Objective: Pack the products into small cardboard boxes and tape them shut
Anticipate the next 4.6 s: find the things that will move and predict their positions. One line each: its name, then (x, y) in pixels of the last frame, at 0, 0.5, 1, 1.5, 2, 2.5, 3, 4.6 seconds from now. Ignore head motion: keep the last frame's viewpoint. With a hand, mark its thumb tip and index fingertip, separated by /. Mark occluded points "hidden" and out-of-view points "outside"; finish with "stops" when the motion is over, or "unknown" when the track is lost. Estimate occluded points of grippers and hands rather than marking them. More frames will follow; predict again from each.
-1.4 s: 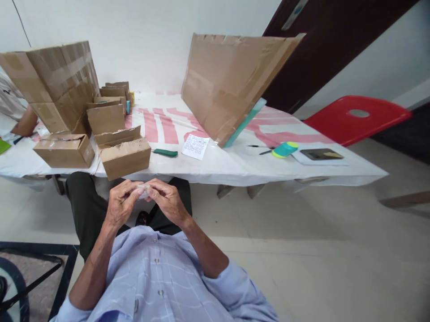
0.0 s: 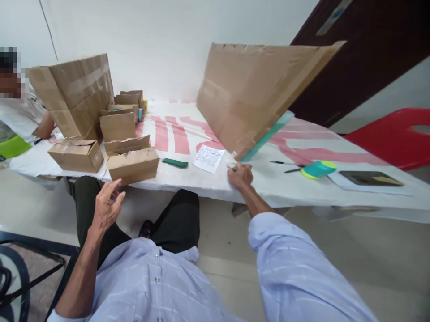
left hand: (123, 193)/(124, 181) (108, 172)/(105, 161) (114, 159)/(113, 153) (109, 152)/(111, 152) (113, 155)/(113, 152) (121, 173)/(115, 150) (125, 175)/(115, 149) (126, 172)/(121, 151)
right hand: (230, 171)/(233, 167) (233, 169)/(233, 167) (233, 167)/(229, 171) (197, 157)/(193, 159) (173, 161)/(174, 160) (177, 165)/(179, 165) (155, 150)/(153, 148) (138, 158)/(138, 153)

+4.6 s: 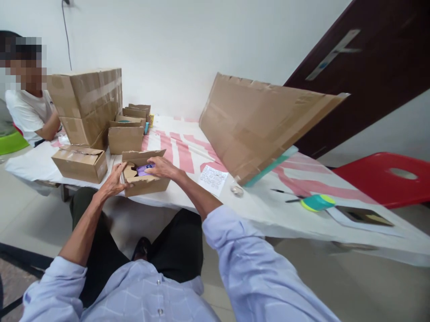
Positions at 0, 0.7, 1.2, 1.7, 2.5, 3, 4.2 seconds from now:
purple tissue pack: (144, 170) (142, 172) (147, 154) (135, 154) (129, 147) (146, 137) (186, 164)
right hand: (145, 172)/(145, 166) (148, 173)/(146, 172) (154, 144)/(152, 147) (147, 130)/(148, 136) (137, 144)/(137, 142) (154, 147)/(156, 134) (187, 170)/(194, 166)

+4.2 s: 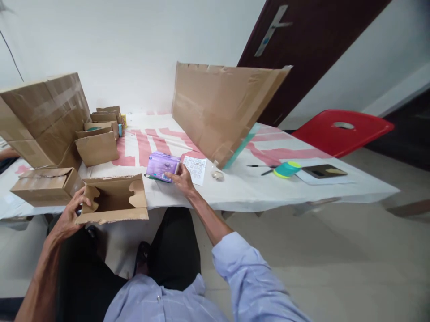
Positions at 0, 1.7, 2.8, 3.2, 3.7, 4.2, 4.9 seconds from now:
small cardboard box: (116, 199) (115, 181) (110, 169) (107, 157) (108, 144) (108, 146) (107, 149)
purple tissue pack: (163, 166) (109, 159) hidden hidden hidden hidden hidden
small taped cardboard box: (47, 187) (47, 187) (47, 187) (47, 187) (47, 187) (47, 187) (64, 192)
left hand: (95, 217)/(90, 208) (91, 196)/(94, 189) (121, 185)/(111, 181) (115, 169)/(107, 166) (115, 155)/(108, 151) unknown
right hand: (164, 173)/(172, 166) (121, 160)/(122, 157) (135, 174)/(131, 175) (134, 174)/(131, 176) (133, 175)/(130, 176) (133, 175)/(130, 177) (129, 180)/(129, 182)

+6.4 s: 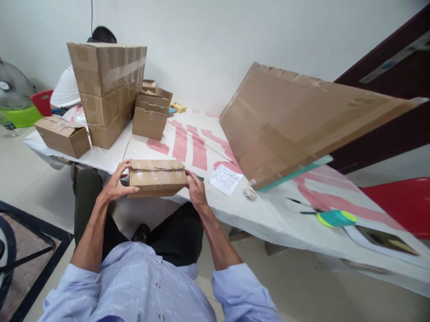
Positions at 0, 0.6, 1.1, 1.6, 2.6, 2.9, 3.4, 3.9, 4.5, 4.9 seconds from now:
green utility knife: (200, 179) (200, 179) (200, 179) (200, 179) (185, 166) (193, 164) (165, 171) (153, 170) (164, 170) (173, 171)
small taped cardboard box: (157, 177) (168, 178) (166, 178) (158, 180) (144, 173) (147, 175) (150, 179) stops
left hand: (139, 190)/(135, 169) (160, 204)/(159, 162) (152, 200)/(150, 162) (138, 197)/(130, 177) (130, 184)/(122, 168) (132, 188)/(124, 172) (135, 193)/(128, 174) stops
right hand: (187, 176)/(181, 171) (196, 176)/(192, 176) (195, 177)/(190, 178) (190, 181)/(182, 179) (189, 173)/(188, 170) (195, 167)/(191, 167) (163, 173)/(160, 174) (151, 170)/(150, 171) (160, 171)/(165, 172) (171, 170)/(176, 173)

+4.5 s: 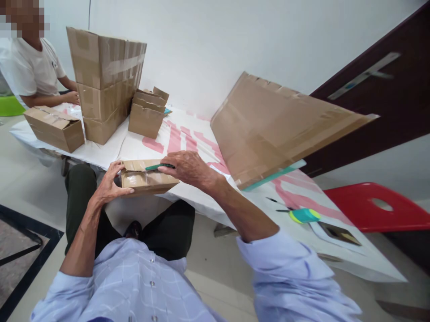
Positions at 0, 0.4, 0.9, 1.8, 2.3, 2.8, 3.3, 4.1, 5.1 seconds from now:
crumpled ball of clear tape: (237, 192) (237, 192) (237, 192) (237, 192) (237, 192) (237, 192) (237, 192) hidden (253, 179)
green utility knife: (161, 166) (169, 168) (163, 167) (179, 173) (186, 175) stops
small taped cardboard box: (149, 177) (149, 177) (149, 177) (145, 173) (146, 175) (148, 175) (149, 175) (147, 168) (149, 163)
strip of clear tape: hidden hidden hidden (147, 176) (145, 176) (147, 177) (148, 186) (238, 175) (242, 174)
left hand: (133, 192)/(128, 168) (133, 192)/(128, 169) (132, 192)/(128, 162) (130, 188)/(121, 157) (131, 191)/(124, 158) (133, 189)/(124, 158) (133, 186)/(125, 158) (134, 177)/(124, 149) (137, 167)/(119, 137)
right hand: (157, 168)/(162, 169) (167, 167)/(172, 170) (164, 168)/(164, 169) (160, 163)/(155, 161) (143, 171)/(141, 176) (145, 173)/(142, 178) (152, 187)/(149, 192) (235, 174)/(237, 178) (242, 175)/(250, 177)

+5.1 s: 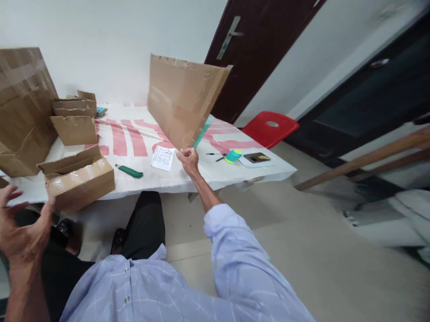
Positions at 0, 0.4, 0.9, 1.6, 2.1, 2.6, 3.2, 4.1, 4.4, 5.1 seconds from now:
crumpled ball of clear tape: (184, 154) (120, 202) (98, 220) (104, 244) (167, 173) (169, 170) stops
small taped cardboard box: (79, 182) (79, 182) (79, 182) (79, 182) (79, 182) (87, 187) (87, 190) (93, 191) (92, 192) (99, 191)
left hand: (60, 200)/(17, 180) (136, 222)/(120, 186) (115, 230)/(110, 200) (119, 258)/(114, 229) (61, 202)/(51, 189) (64, 193)/(58, 179) (73, 214)/(60, 183) (74, 214)/(61, 183) (74, 214)/(60, 185) (80, 214)/(66, 182)
right hand: (177, 154)/(183, 153) (122, 202)/(134, 195) (108, 207)/(114, 209) (105, 223)/(98, 235) (166, 164)/(171, 172) (172, 157)/(172, 166) (89, 197)/(84, 190) (97, 215)/(99, 218) (95, 206)/(97, 211) (98, 192)/(98, 189)

